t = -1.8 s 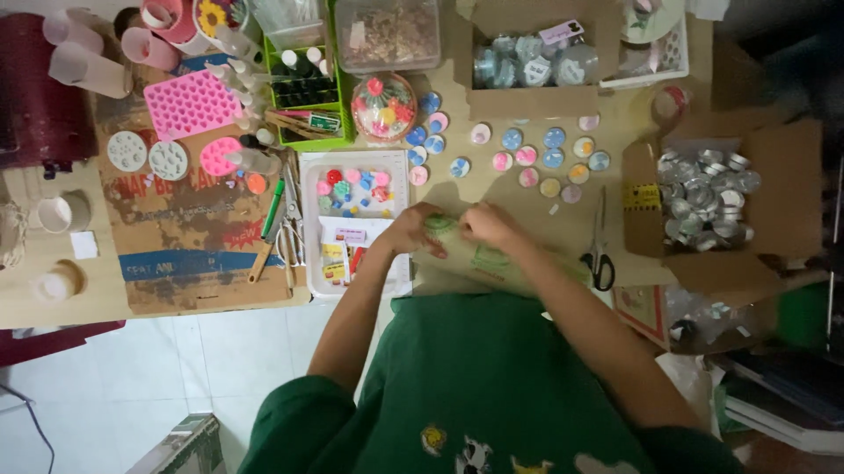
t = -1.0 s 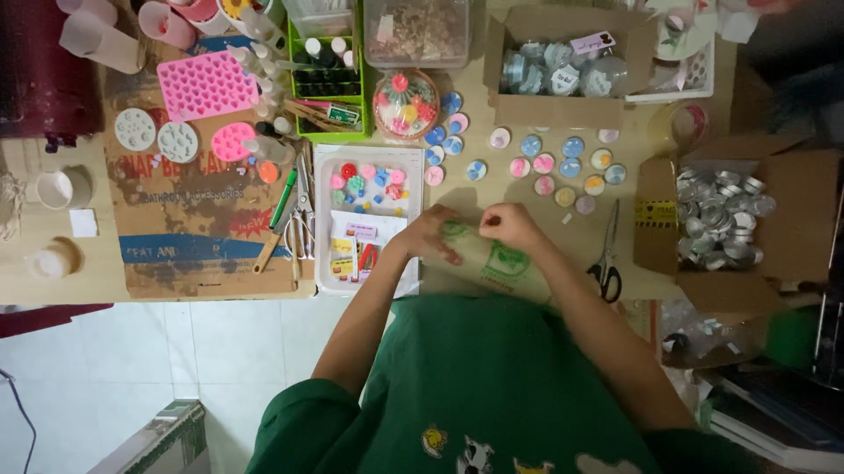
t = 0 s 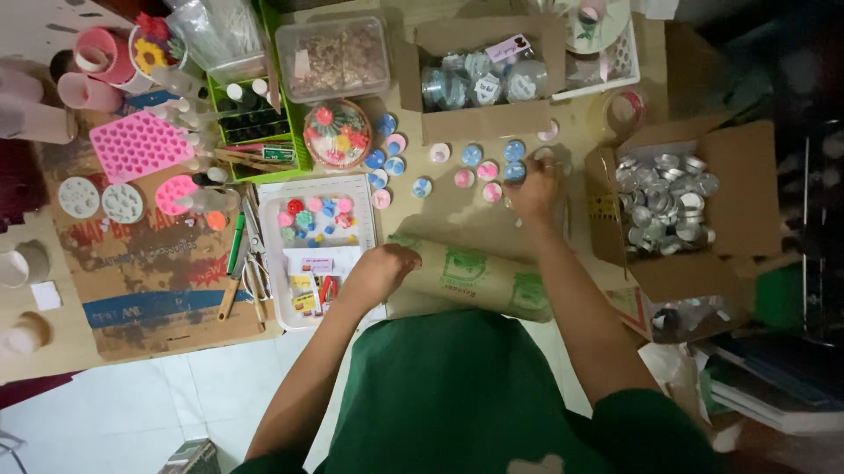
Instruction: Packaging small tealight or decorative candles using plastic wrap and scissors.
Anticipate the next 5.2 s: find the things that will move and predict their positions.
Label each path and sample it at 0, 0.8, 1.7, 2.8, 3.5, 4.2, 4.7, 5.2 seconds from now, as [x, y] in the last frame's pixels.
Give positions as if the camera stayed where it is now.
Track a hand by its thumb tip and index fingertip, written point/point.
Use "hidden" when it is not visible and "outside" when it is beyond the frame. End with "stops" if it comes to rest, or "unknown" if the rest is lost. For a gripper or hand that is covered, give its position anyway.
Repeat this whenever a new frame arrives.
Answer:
black-handled scissors: [571, 257] [571, 257] [571, 257] [571, 257] [571, 257] [577, 269] [519, 320] [481, 292]
blue tealight candle with white decoration: [516, 171] hidden [425, 247] [430, 244] [435, 244] [431, 229] stops
left hand: [414, 265]/[416, 264] [422, 233]/[426, 241] [419, 226]/[435, 199] [430, 211]/[434, 198] [432, 240]/[432, 235] [430, 221]/[428, 217] [428, 218]/[432, 219] [425, 219]/[425, 217]
right hand: [507, 182]/[524, 164] [429, 222]/[421, 211] [424, 263]/[434, 222] [424, 252]/[426, 230] [430, 259]/[450, 210] [570, 298]/[579, 304] [532, 356]/[522, 351] [497, 282]/[477, 309]

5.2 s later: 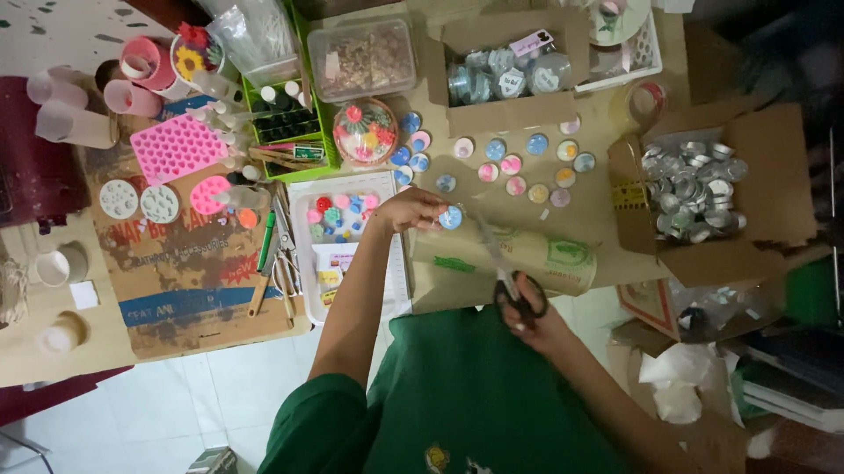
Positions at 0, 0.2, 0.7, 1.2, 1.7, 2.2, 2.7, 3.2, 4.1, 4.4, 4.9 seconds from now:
black-handled scissors: [506, 276] [535, 284] [514, 268] [509, 255] [594, 248] hidden hidden hidden hidden hidden [786, 393]
blue tealight candle with white decoration: [451, 217] [451, 214] [449, 214] [455, 189] [528, 203] [585, 228] [576, 227] [594, 236] [597, 274] [584, 274] [588, 298]
left hand: [448, 208]/[447, 208] [449, 208]/[448, 206] [447, 209]/[450, 202] [447, 186]/[448, 177] [511, 200]/[518, 197] [560, 219]/[568, 210] [561, 217]/[570, 206] [612, 275]/[589, 212] [605, 312]/[607, 256] [605, 305]/[588, 246] [598, 321]/[583, 274]
right hand: [522, 264]/[502, 294] [540, 307]/[555, 283] [534, 288]/[545, 261] [520, 272]/[530, 253] [591, 271]/[606, 258] [639, 225]/[619, 201] [593, 220]/[587, 219] [620, 232]/[611, 229] [586, 252]/[626, 235] [638, 256]/[643, 254] [660, 273]/[639, 271]

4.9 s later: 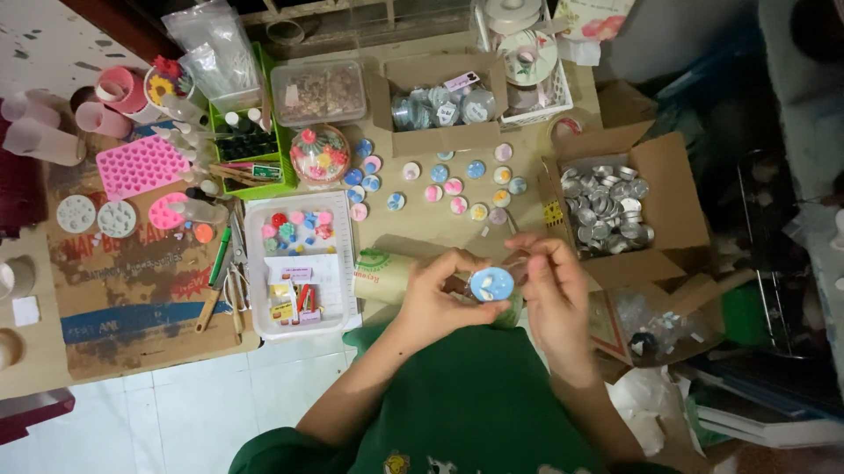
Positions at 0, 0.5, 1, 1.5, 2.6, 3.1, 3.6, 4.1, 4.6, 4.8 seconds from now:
roll of plastic wrap with green print: [433, 287] [433, 287] [433, 287] [433, 287] [433, 287] [433, 287] [433, 287] [433, 287] [433, 287] [454, 285]
blue tealight candle with white decoration: [491, 284] [498, 279] [505, 287] [505, 283] [498, 281] [505, 287] [497, 295] [427, 230] [435, 220] [435, 220]
left hand: [502, 306]/[485, 263] [507, 298]/[501, 251] [508, 317]/[503, 274] [504, 315]/[514, 259] [490, 271]/[503, 263] [490, 288]/[501, 271] [491, 295]/[502, 280] [426, 219]/[423, 221] [437, 210]/[433, 213] [417, 222]/[415, 220]
right hand: [539, 254]/[527, 257] [497, 262]/[489, 270] [482, 287]/[489, 283] [497, 302]/[513, 258] [498, 262]/[508, 253] [519, 252]/[517, 254] [493, 269]/[494, 267] [560, 295]/[564, 294] [542, 309]/[545, 312] [531, 304]/[536, 305]

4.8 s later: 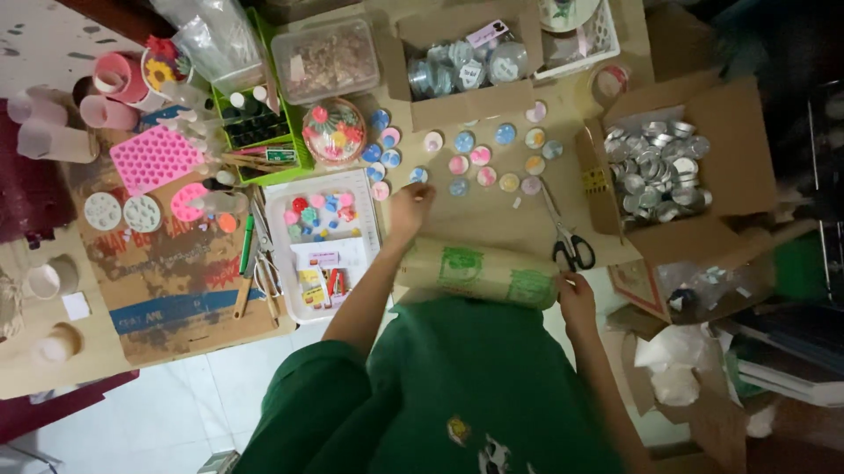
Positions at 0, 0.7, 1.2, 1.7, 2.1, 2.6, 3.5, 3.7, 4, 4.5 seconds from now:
roll of plastic wrap with green print: [475, 274] [466, 278] [459, 268] [454, 244] [448, 231] [454, 237] [471, 261] stops
white tealight candle with blue center: [461, 133] [461, 133] [461, 133] [466, 135] [471, 136] [476, 138] [445, 237] [443, 243] [448, 247] [456, 246]
left hand: [433, 190]/[431, 188] [415, 251]/[400, 234] [443, 244]/[442, 239] [434, 236]/[438, 227] [433, 234]/[441, 227] [434, 230]/[435, 230] [442, 231]/[450, 228] [439, 230]/[450, 225] [445, 221]/[452, 212] [458, 237]/[464, 221]
right hand: [557, 274]/[561, 273] [541, 258]/[548, 270] [543, 252]/[547, 269] [472, 136]/[481, 124] [458, 128]/[465, 128] [474, 171]/[485, 147] [458, 213]/[453, 218] [456, 228]/[446, 230] [462, 263]/[449, 226] [453, 253]/[449, 229]

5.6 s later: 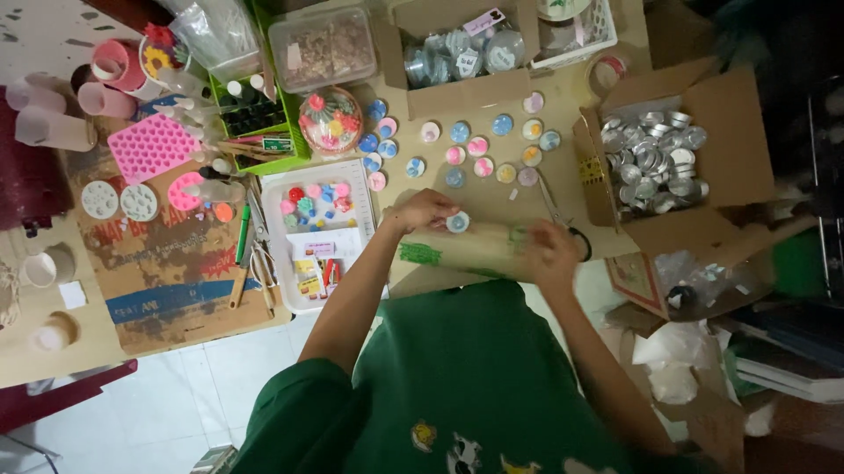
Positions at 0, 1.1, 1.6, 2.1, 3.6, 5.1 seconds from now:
black-handled scissors: [559, 222] [578, 304] [513, 289] [497, 272] [470, 250] [593, 234]
white tealight candle with blue center: [456, 221] [463, 223] [461, 217] [461, 209] [455, 191] [493, 201]
left hand: [454, 211]/[452, 213] [465, 209]/[465, 213] [459, 206]/[461, 205] [460, 196]/[460, 197] [452, 177]/[456, 184] [474, 191]/[485, 193]
right hand: [529, 241]/[533, 222] [565, 324]/[583, 335] [549, 278]/[524, 316] [535, 273]/[486, 296] [488, 277]/[503, 263] [532, 194]/[521, 188]

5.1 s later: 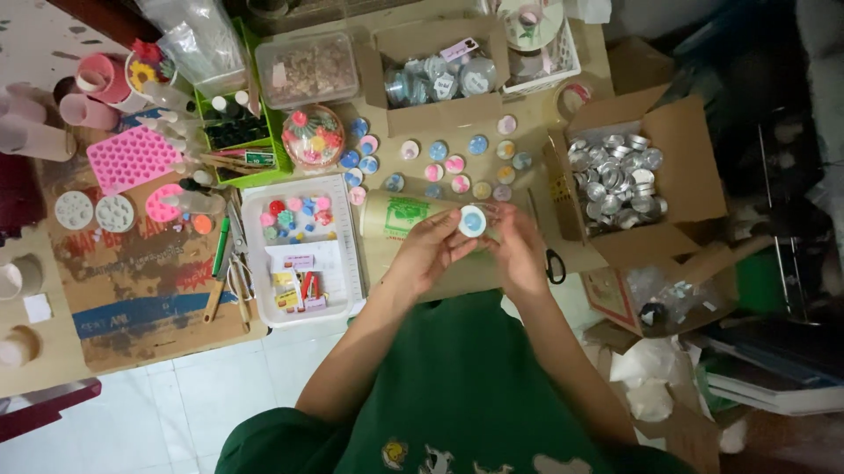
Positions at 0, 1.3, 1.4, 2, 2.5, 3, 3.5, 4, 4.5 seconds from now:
white tealight candle with blue center: [472, 221] [493, 267] [493, 272] [494, 272] [496, 274] [507, 281] [497, 285] [498, 262] [504, 239]
left hand: [455, 211]/[465, 214] [495, 248]/[502, 253] [489, 253]/[496, 257] [488, 263]/[489, 249] [492, 270]/[496, 256] [499, 285]/[505, 272] [496, 273]/[506, 259] [492, 249]/[498, 243] [496, 232]/[500, 231]
right hand: [508, 214]/[498, 209] [496, 264]/[493, 235] [497, 268]/[499, 238] [509, 269]/[513, 264] [510, 268]/[511, 268] [523, 248]/[517, 259] [499, 269]/[480, 261] [534, 245]/[523, 243] [501, 255]/[507, 224]

